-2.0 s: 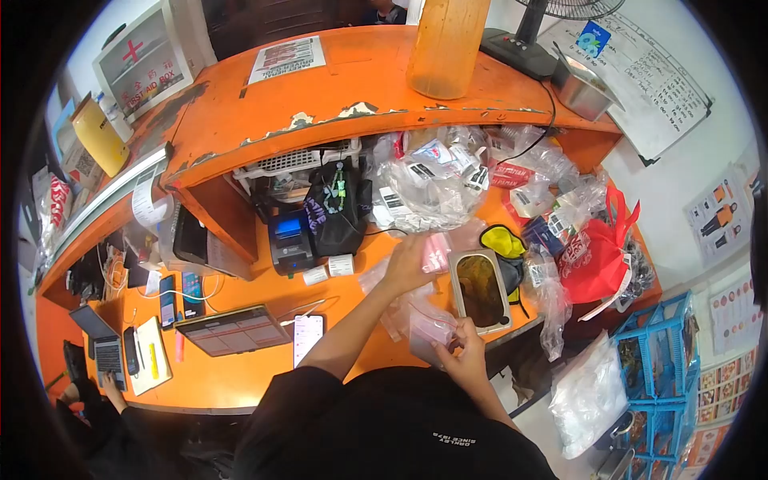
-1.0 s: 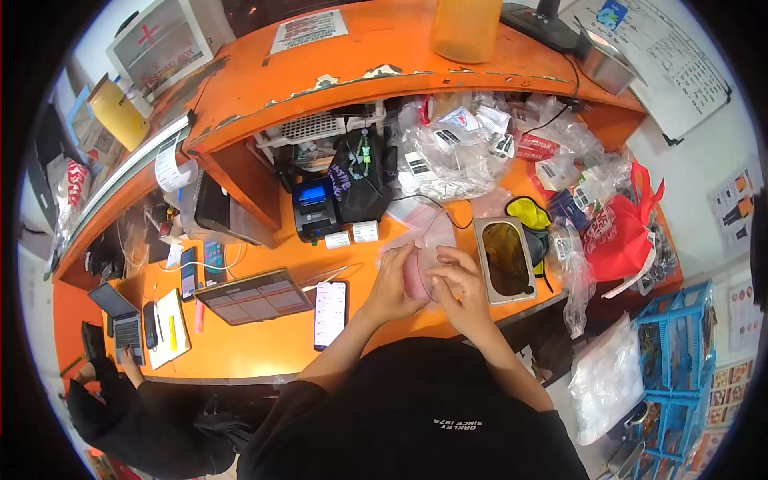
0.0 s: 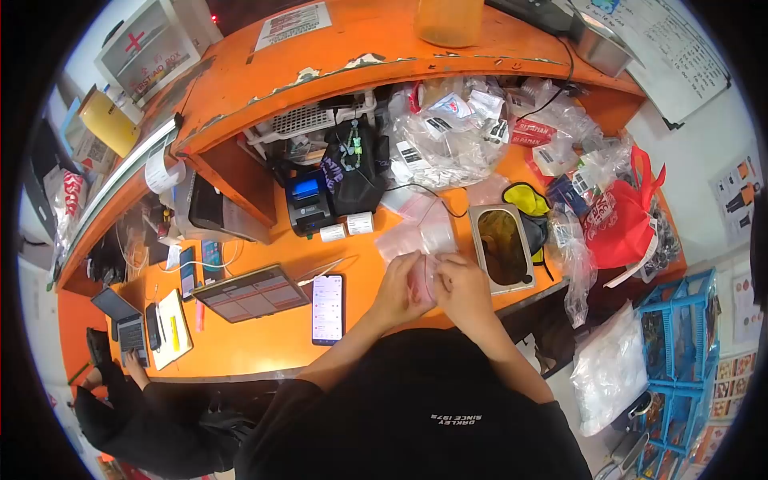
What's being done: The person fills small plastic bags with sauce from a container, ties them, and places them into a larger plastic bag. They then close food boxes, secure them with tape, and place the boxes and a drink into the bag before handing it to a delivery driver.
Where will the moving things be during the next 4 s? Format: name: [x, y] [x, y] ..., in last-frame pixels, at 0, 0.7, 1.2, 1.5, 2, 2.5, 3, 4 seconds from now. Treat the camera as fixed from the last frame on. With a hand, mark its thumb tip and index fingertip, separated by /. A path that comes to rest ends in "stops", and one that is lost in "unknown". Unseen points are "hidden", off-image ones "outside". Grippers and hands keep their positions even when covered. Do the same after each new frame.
stack of small pink-edged zip bags: [420, 281] [407, 281] [353, 277] stops
small clear zip bag for sauce: hidden [438, 272] [438, 276] [414, 272] [398, 285] [432, 253] [444, 287] [463, 259]
left hand: [437, 299]/[420, 251] [409, 299]/[407, 251] [418, 286]/[415, 237] [388, 278]/[387, 271] [389, 243]/[392, 245] [421, 240]/[412, 237] [451, 278]/[444, 288] [470, 274]/[466, 242]
right hand: [437, 272]/[438, 268] [453, 266]/[457, 265] [452, 266]/[450, 263] [446, 269]/[452, 251] [436, 276]/[441, 258] [453, 267]/[450, 269] [447, 284]/[449, 284] [469, 270]/[472, 260]

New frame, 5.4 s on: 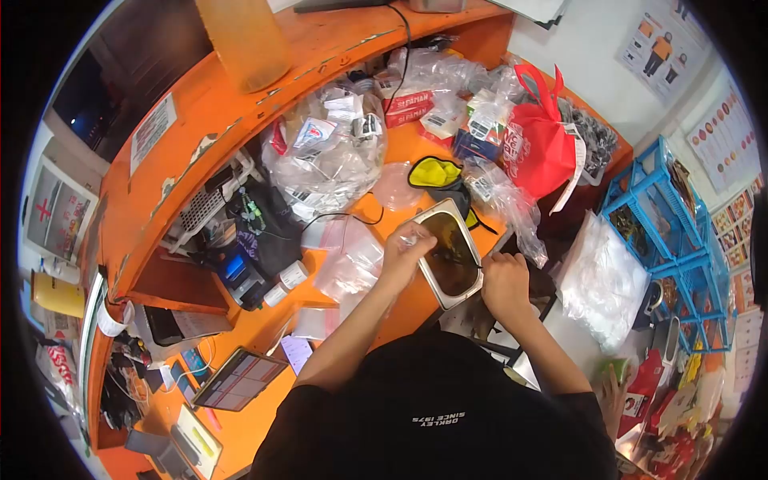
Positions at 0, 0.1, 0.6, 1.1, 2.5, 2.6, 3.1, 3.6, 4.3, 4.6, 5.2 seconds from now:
small clear zip bag for sauce: [410, 241] [425, 246] [460, 260] [405, 224] [374, 237] [382, 235] [406, 233] [409, 231] [401, 231] [371, 236] [363, 237]
small metal ladle with black handle: [466, 256] [472, 261] [484, 281] [452, 255] [448, 239] [449, 232] [436, 224] [439, 223] [438, 219] [428, 240] [422, 229]
left hand: [434, 239]/[428, 238] [446, 245]/[441, 244] [479, 262]/[470, 256] [421, 217]/[420, 215] [398, 238]/[376, 216] [405, 240]/[387, 218] [428, 231]/[401, 197] [430, 231]/[412, 211] [424, 233]/[406, 214] [395, 234]/[376, 218] [383, 238]/[363, 220]
right hand: [489, 270]/[488, 268] [493, 274]/[492, 272] [497, 281]/[498, 279] [488, 269]/[494, 268] [489, 261]/[493, 258] [495, 253]/[499, 250] [492, 244]/[494, 238] [498, 244]/[500, 238] [491, 246]/[494, 240] [459, 241]/[458, 234] [433, 239]/[433, 239]

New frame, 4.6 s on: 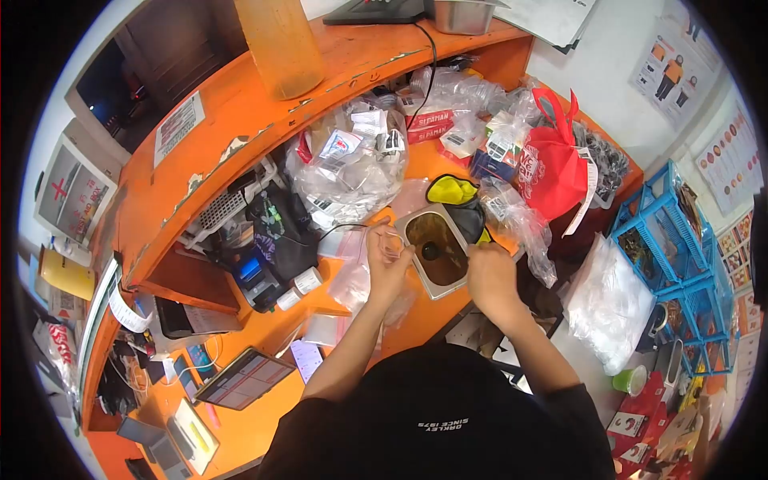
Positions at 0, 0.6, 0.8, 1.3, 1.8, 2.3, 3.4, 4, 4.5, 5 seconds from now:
small clear zip bag for sauce: [390, 247] [382, 249] [382, 248] [392, 245] [418, 239] [417, 240] [430, 268] [515, 324] [548, 379] [586, 403]
small metal ladle with black handle: [444, 254] [438, 244] [439, 247] [453, 246] [451, 231] [449, 233] hidden hidden hidden hidden
left hand: [412, 247]/[396, 230] [400, 251]/[383, 232] [400, 251]/[383, 232] [412, 248]/[396, 230] [433, 241]/[422, 220] [434, 239]/[423, 219] [448, 265]/[421, 244] [510, 327]/[513, 308] [547, 356]/[549, 357] [590, 389]/[590, 389]
right hand: [474, 257]/[473, 251] [449, 254]/[448, 254] [460, 256]/[460, 251] [491, 265]/[491, 259] [508, 256]/[507, 247] [504, 259]/[502, 251] [455, 288]/[452, 259] [521, 335]/[527, 329] [561, 391]/[565, 383] [595, 405]/[599, 406]

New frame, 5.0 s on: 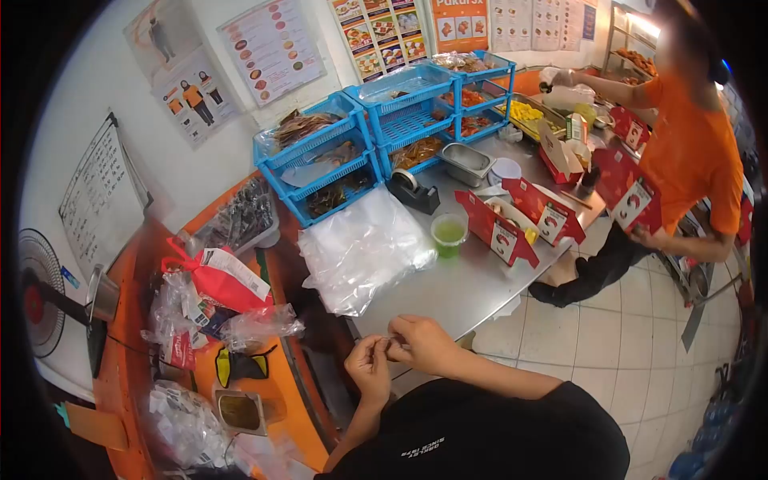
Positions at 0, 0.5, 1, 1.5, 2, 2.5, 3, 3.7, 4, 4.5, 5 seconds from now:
small clear zip bag for sauce: [389, 348] [474, 242] hidden hidden hidden hidden hidden hidden hidden hidden hidden
clear plastic carrier bag: hidden hidden hidden hidden [279, 462] [273, 465] [255, 468] [340, 361] [376, 328] [415, 314] [393, 328]
left hand: [379, 337]/[381, 336] [434, 255]/[428, 245] [387, 303]/[377, 298] [347, 361]/[329, 362] [267, 470]/[262, 472] [256, 472]/[250, 473] [230, 469]/[231, 470] [328, 356]/[309, 352] [353, 315]/[358, 316] [371, 306]/[384, 311] [359, 313]/[371, 325]
right hand: [389, 343]/[398, 334] [469, 225]/[476, 228] [443, 208]/[436, 205] [371, 302]/[356, 284] [334, 348]/[322, 340] [320, 369]/[311, 364] [327, 367]/[318, 363] [344, 336]/[347, 344] [383, 317]/[387, 323] [374, 296]/[392, 300] [364, 290]/[374, 303]

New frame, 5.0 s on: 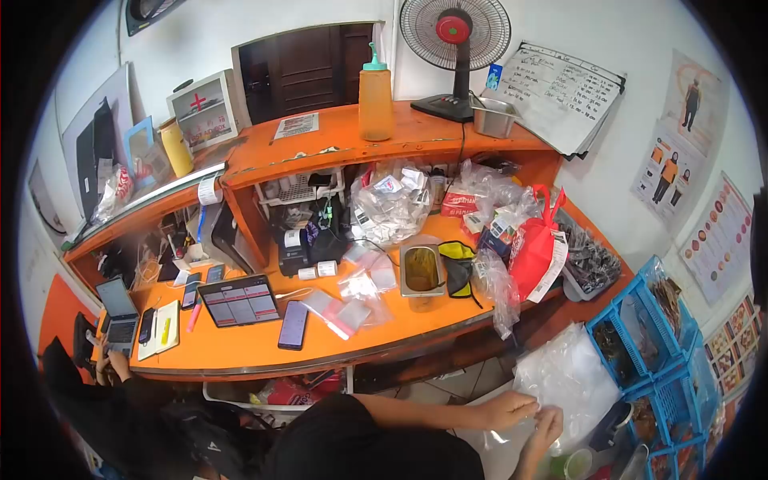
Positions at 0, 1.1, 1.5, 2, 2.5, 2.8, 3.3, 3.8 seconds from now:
clear plastic carrier bag: [514, 430] [533, 427] [510, 420] [523, 434] [511, 435] [515, 428] [509, 426] [525, 427]
left hand: [534, 403]/[521, 411] [516, 418]/[516, 410] [514, 398]/[521, 390] [519, 429]/[520, 427] [518, 411]/[510, 414] [514, 421]/[517, 422] [514, 421]/[509, 413] [513, 427]/[505, 413]
right hand: [549, 403]/[536, 411] [537, 431]/[534, 437] [522, 432]/[519, 435] [529, 438]/[528, 443] [526, 440]/[519, 433] [528, 434]/[521, 427] [498, 427]/[502, 422] [540, 433]/[538, 443]

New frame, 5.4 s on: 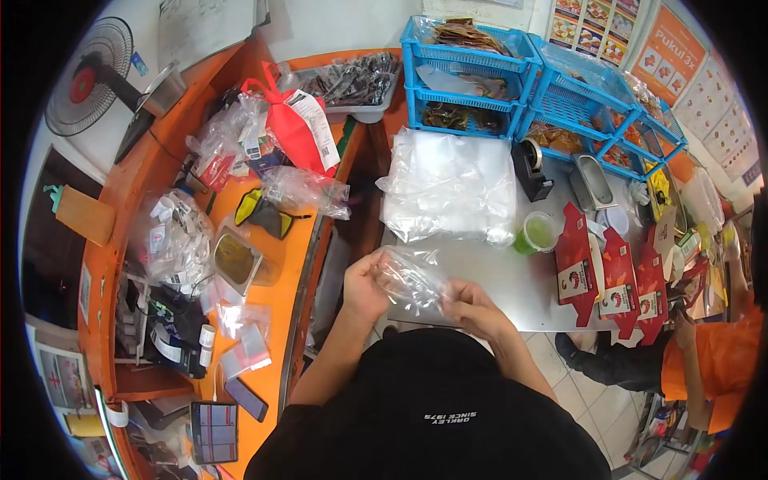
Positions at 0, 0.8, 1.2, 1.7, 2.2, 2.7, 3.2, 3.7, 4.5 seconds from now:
clear plastic carrier bag: [412, 281] [441, 292] [459, 291] [461, 279] [448, 281] [463, 270] [442, 264] [444, 261] [496, 182]
plastic cup of green drink: [535, 233] [535, 233] [535, 233] [535, 233] [535, 233] [532, 232] [460, 268] [482, 273] [521, 269]
left hand: [387, 252]/[390, 252] [424, 281]/[421, 282] [436, 291]/[438, 295] [451, 297]/[451, 292] [431, 281]/[435, 267] [441, 280]/[450, 256] [455, 287]/[450, 258] [435, 275]/[430, 256] [466, 196]/[456, 154]
right hand: [443, 303]/[446, 301] [463, 279]/[458, 266] [477, 268]/[479, 240] [478, 276]/[476, 253] [458, 282]/[462, 271] [530, 242]/[540, 201] [467, 287]/[467, 239] [486, 288]/[499, 241] [540, 263]/[531, 188]

